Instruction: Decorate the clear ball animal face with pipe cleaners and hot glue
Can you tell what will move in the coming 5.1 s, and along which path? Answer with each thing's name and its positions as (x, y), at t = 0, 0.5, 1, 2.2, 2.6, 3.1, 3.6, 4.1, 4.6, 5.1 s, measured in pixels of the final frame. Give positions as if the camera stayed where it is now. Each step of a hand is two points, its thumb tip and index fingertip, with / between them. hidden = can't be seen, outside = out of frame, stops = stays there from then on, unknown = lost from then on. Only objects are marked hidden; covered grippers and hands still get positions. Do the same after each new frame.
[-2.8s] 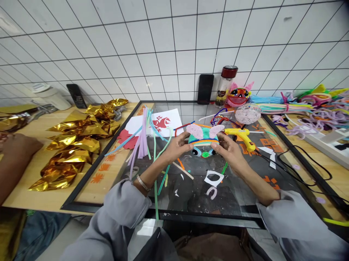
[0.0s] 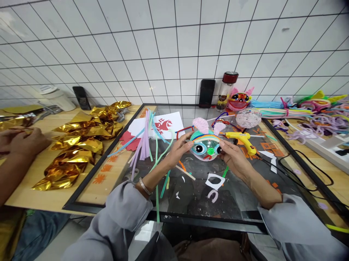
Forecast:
left hand: (193, 142)/(196, 132) (195, 143)/(196, 133) (194, 143)/(196, 134) (195, 144)/(196, 134) (197, 145)/(196, 134) (203, 160)/(195, 132) (207, 161)/(195, 133) (205, 158)/(193, 130) (208, 163)/(196, 132) (209, 165)/(197, 132)
right hand: (219, 141)/(215, 144) (216, 143)/(213, 143) (217, 143)/(213, 143) (216, 143)/(214, 143) (217, 142)/(214, 143) (217, 141)/(214, 143) (216, 143)/(212, 145) (224, 145)/(218, 134) (212, 160)/(207, 140) (211, 162)/(206, 142)

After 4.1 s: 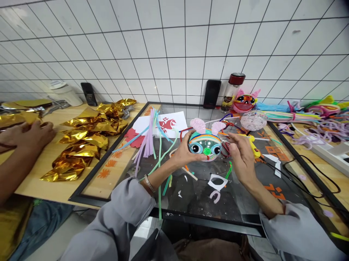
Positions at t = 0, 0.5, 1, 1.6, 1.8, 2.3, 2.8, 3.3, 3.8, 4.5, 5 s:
clear ball animal face: (205, 145) (206, 147) (206, 147) (209, 150) (209, 150) (209, 150) (210, 151) (209, 149) (207, 146) (197, 137) (192, 132)
left hand: (208, 158)/(197, 130) (211, 163)/(200, 132) (212, 165)/(201, 132) (214, 170)/(208, 136) (214, 170)/(209, 137) (215, 168)/(206, 134) (214, 169)/(207, 135) (215, 167)/(205, 135) (211, 159)/(200, 134) (198, 145)/(193, 129) (192, 138)/(187, 124)
right hand: (229, 146)/(223, 135) (216, 160)/(212, 140) (215, 162)/(210, 142) (208, 173)/(202, 153) (206, 175)/(201, 154) (216, 172)/(208, 153) (213, 171)/(204, 154) (217, 171)/(207, 147) (226, 157)/(218, 138) (244, 149)/(235, 132) (224, 150)/(226, 153)

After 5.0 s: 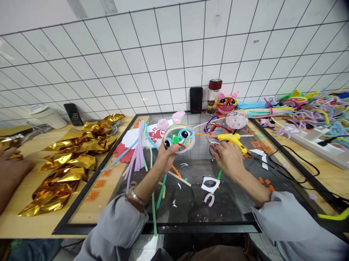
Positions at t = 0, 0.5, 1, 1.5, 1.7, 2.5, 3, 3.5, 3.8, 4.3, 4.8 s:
clear ball animal face: (179, 138) (192, 149) (193, 145) stops
left hand: (179, 145)/(174, 131) (198, 160)/(184, 137) (198, 159)/(185, 134) (198, 160)/(186, 136) (198, 160)/(186, 135) (196, 157)/(186, 135) (197, 157)/(186, 137) (197, 157)/(185, 138) (195, 157)/(185, 137) (186, 158)/(184, 137) (182, 155)/(181, 140)
right hand: (214, 151)/(216, 153) (205, 156)/(203, 140) (205, 155)/(204, 140) (205, 154)/(205, 138) (206, 153)/(205, 138) (206, 153)/(205, 136) (206, 153)/(205, 137) (205, 153)/(205, 136) (206, 152)/(206, 135) (206, 151)/(207, 136) (208, 148)/(207, 136)

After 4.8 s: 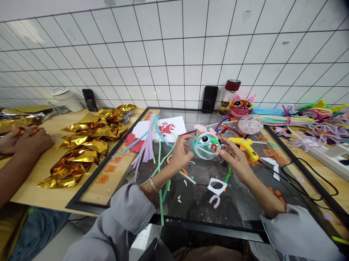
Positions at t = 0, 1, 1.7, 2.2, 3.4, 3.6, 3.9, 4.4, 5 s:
bundle of pastel pipe cleaners: (149, 141) (149, 141) (149, 140) (147, 146) (140, 145) (140, 149) stops
lilac pipe cleaner: hidden hidden hidden hidden (182, 157) (205, 137) (203, 133) stops
left hand: (190, 153)/(191, 138) (142, 137)/(143, 138) (154, 151)/(158, 144) (159, 155)/(162, 154) (146, 127)/(153, 118) (179, 120)/(187, 114) (196, 126)/(199, 126) (198, 138)/(203, 134) (197, 135)/(196, 146)
right hand: (219, 150)/(218, 138) (227, 146)/(226, 139) (233, 146)/(230, 141) (233, 152)/(229, 147) (224, 167)/(232, 185) (229, 142)/(228, 156) (213, 139)/(214, 146) (202, 137)/(208, 134) (210, 134)/(212, 131)

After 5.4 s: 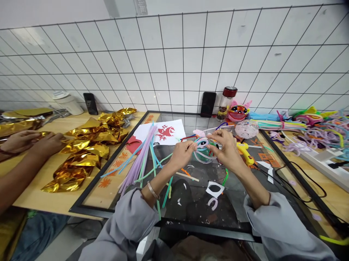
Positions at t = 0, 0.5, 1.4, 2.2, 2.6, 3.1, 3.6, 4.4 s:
long orange pipe cleaner: hidden hidden hidden hidden hidden hidden (229, 132) (230, 157)
left hand: (196, 144)/(194, 153) (196, 145)/(195, 154) (166, 129)/(170, 134) (181, 141)/(184, 131) stops
right hand: (207, 144)/(204, 138) (207, 145)/(203, 141) (207, 143)/(206, 136) (229, 119)/(226, 121) (222, 128)/(222, 128) (220, 131)/(221, 128) (235, 110)/(234, 110) (233, 138)/(234, 142)

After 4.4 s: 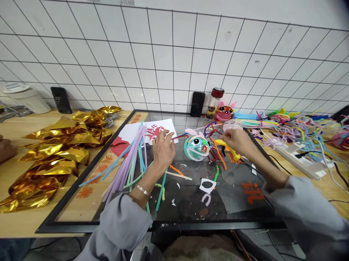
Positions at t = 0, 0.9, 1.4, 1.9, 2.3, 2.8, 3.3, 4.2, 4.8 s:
yellow hot glue gun: (230, 149) (230, 149) (230, 149) (230, 143) (233, 133) (241, 141) (242, 149) (240, 150) (230, 138)
long orange pipe cleaner: (220, 154) (231, 138) (231, 179) stops
bent red pipe cleaner: hidden hidden (212, 132) (212, 132) (212, 133) (188, 115) (182, 119) stops
dark blue pipe cleaner: (181, 136) (181, 136) (181, 136) (181, 136) (181, 136) (181, 136) (180, 136) (170, 121) (161, 129)
left hand: (172, 142)/(174, 133) (173, 130)/(173, 130) (177, 129)/(177, 130) (204, 131)/(208, 128) (211, 135)/(214, 134) (187, 114)/(188, 107) (172, 135)/(174, 135) (169, 131)/(169, 125) (167, 134)/(169, 134)
right hand: (222, 136)/(223, 140) (235, 156)/(235, 161) (236, 154)/(238, 154) (233, 150)/(232, 153) (235, 143)/(234, 144) (246, 151)/(245, 148) (246, 157)/(244, 153) (245, 157)/(243, 153) (231, 145)/(230, 144)

